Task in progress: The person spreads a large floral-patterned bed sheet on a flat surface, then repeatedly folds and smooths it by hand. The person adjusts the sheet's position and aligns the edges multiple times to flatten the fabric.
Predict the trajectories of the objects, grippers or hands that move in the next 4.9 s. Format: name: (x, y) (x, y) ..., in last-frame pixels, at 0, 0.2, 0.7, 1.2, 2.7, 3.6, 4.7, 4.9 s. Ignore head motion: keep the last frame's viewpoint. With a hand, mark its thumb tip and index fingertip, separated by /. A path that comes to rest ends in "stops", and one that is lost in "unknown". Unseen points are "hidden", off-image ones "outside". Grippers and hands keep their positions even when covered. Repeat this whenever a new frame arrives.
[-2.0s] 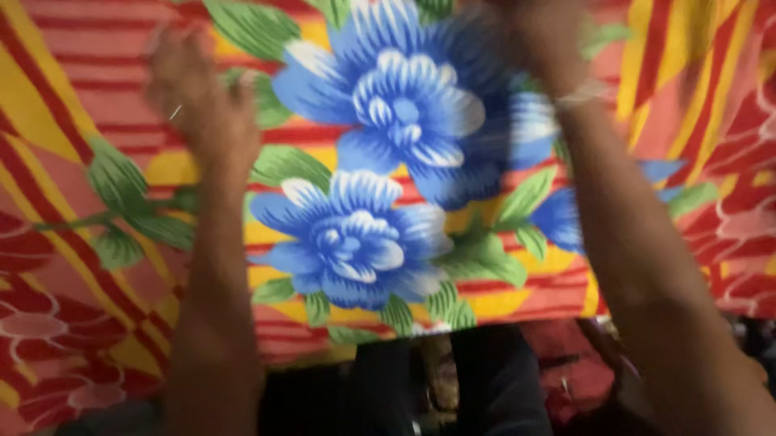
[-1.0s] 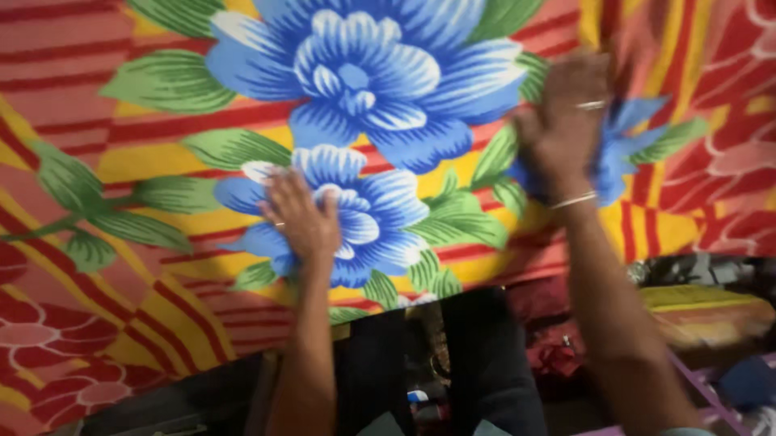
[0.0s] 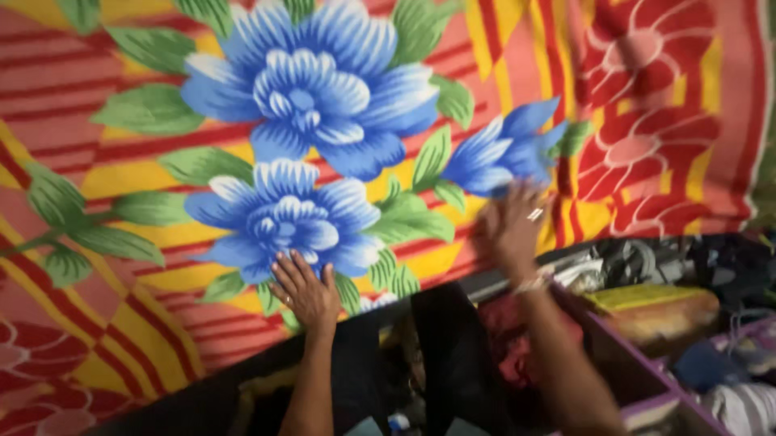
floral-patterned bed sheet: (327, 121) (328, 121) (356, 116) (444, 107) (476, 101) (465, 100) (453, 85) (449, 93)
left hand: (331, 264)/(293, 250) (367, 268)/(333, 247) (485, 264)/(466, 224) (484, 266)/(465, 224) (606, 241)/(612, 208) (600, 226)/(600, 220) (609, 253)/(608, 219) (570, 214)/(548, 184)
right hand: (478, 214)/(506, 184) (444, 242)/(461, 209) (523, 223)/(542, 193) (626, 218)/(634, 205) (730, 163)/(733, 165) (772, 170)/(764, 150) outside (640, 154)/(649, 129)

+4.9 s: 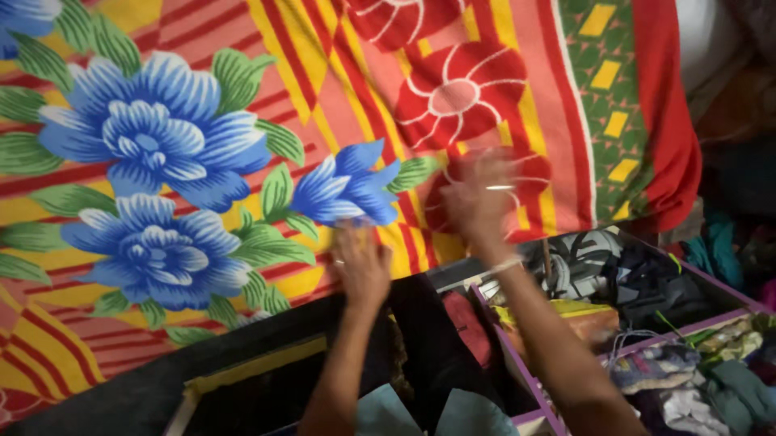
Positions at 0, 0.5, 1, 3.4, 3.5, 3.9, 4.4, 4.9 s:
floral-patterned bed sheet: (249, 139) (244, 133) (244, 124) (212, 89) (214, 95) (208, 83) (229, 95) (257, 124)
left hand: (390, 245)/(363, 218) (349, 215)/(303, 192) (316, 120)/(251, 85) (338, 123)/(273, 77) (339, 125)/(274, 79) (339, 124)/(273, 76) (339, 126)/(268, 74) (392, 182)/(371, 151)
right hand: (455, 188)/(468, 163) (569, 84)/(614, 53) (358, 118)/(358, 77) unknown

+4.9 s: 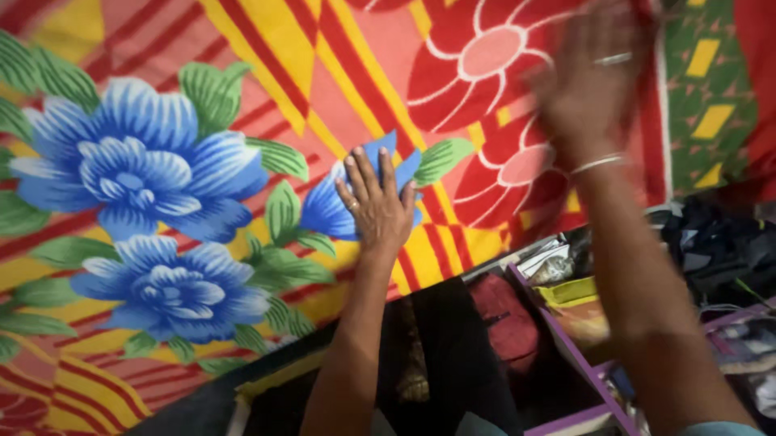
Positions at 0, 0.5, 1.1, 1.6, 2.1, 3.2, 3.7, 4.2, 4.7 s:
floral-patterned bed sheet: (242, 145) (250, 150) (266, 144) (251, 142) (236, 154) outside outside outside outside
left hand: (412, 185)/(382, 152) (467, 268)/(452, 235) (456, 275)/(455, 232) (456, 276)/(455, 231) (447, 280)/(452, 239) (331, 408)/(326, 404) outside outside outside
right hand: (540, 69)/(582, 17) (446, 194)/(459, 150) (683, 115)/(768, 102) (660, 137)/(739, 135) (607, 174)/(682, 169) (486, 412)/(511, 360) outside/(501, 402) outside/(461, 410) outside/(430, 413)

